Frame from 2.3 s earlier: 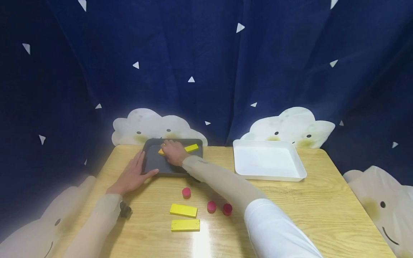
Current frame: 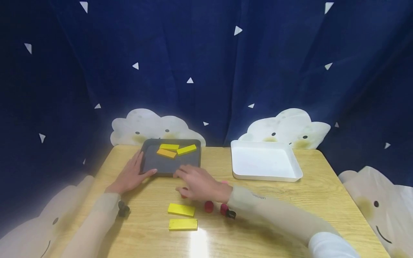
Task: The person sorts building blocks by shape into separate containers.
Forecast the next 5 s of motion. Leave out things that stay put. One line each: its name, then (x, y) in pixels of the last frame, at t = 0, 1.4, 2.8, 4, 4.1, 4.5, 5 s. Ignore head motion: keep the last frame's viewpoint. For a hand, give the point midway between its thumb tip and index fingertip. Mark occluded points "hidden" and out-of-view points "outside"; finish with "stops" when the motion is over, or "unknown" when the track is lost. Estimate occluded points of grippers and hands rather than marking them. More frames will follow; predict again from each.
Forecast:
yellow rectangular block: (183, 224) (183, 224) (183, 228) (188, 230) (188, 230) (188, 224) (186, 211)
right hand: (178, 184) (184, 227) (191, 227) (196, 228) (196, 228) (195, 222) (194, 209)

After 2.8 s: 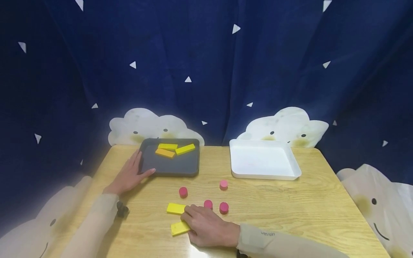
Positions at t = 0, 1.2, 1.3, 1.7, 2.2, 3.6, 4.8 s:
yellow rectangular block: (183, 228) (187, 230) (187, 229) (187, 224) (185, 211) (176, 153) (181, 155)
right hand: (190, 227) (195, 228) (195, 228) (194, 222) (193, 209) (182, 153) (186, 153)

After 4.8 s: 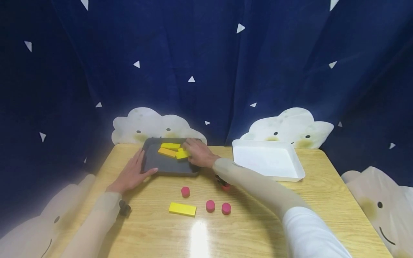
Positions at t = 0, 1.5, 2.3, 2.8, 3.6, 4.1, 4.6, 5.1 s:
right hand: (189, 153) (189, 154) (189, 156) (189, 160) (191, 171) (191, 184) (187, 201) (181, 211)

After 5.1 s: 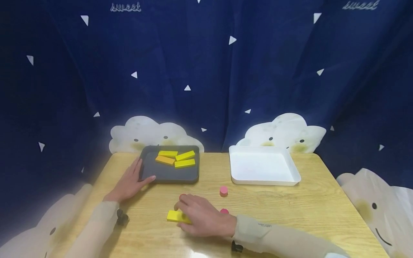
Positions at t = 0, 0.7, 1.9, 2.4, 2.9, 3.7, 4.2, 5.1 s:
yellow rectangular block: (180, 217) (176, 217) (175, 217) (175, 224) (179, 232) (185, 230) (186, 222) (174, 184)
right hand: (179, 217) (178, 219) (181, 219) (181, 224) (183, 231) (189, 229) (189, 220) (176, 183)

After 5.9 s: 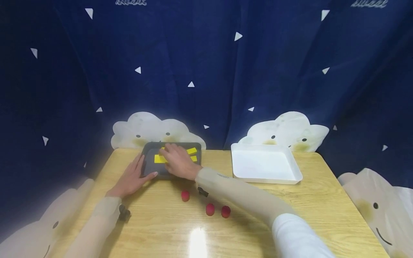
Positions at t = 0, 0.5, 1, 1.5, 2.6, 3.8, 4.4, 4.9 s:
yellow rectangular block: (162, 159) (164, 160) (165, 164) (165, 165) (166, 165) (170, 166) stops
right hand: (165, 158) (168, 158) (169, 161) (168, 163) (164, 162) (198, 161) (227, 164) (252, 167)

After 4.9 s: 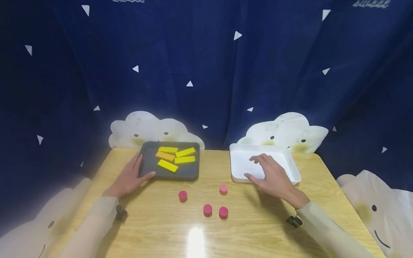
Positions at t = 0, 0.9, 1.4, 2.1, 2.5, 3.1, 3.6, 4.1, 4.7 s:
right hand: (250, 168) (282, 170) (289, 169) stops

